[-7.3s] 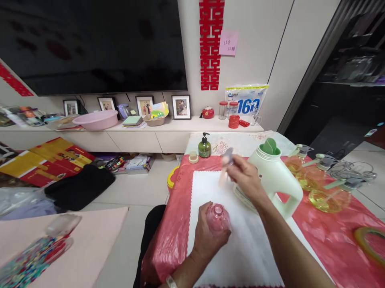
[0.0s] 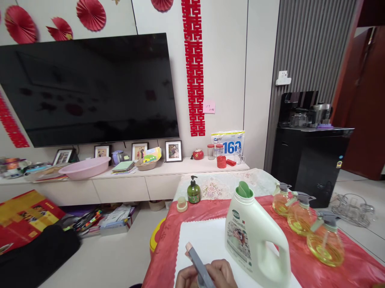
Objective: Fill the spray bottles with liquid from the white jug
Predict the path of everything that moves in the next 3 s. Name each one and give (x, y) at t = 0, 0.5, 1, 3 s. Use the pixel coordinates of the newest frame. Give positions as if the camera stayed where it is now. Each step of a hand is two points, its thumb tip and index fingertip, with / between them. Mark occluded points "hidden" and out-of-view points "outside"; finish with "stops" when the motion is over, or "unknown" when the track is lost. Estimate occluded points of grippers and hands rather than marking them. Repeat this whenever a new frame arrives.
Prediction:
grey and pink spray head with tube: hidden hidden (203, 265) outside

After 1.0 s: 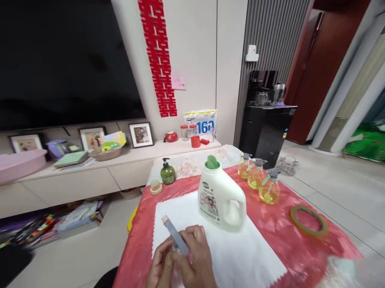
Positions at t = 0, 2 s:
grey and pink spray head with tube: (175, 235) (247, 243)
left hand: (171, 249)/(172, 239) (204, 283)/(203, 257)
right hand: (177, 249)/(174, 246) (226, 264)/(234, 236)

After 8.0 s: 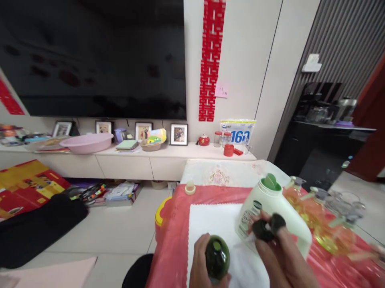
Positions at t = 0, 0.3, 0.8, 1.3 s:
white detergent jug with green spout: (271, 213) (271, 213) (271, 213) (267, 220)
black pump head with tube: hidden (242, 232) (231, 242) (230, 242)

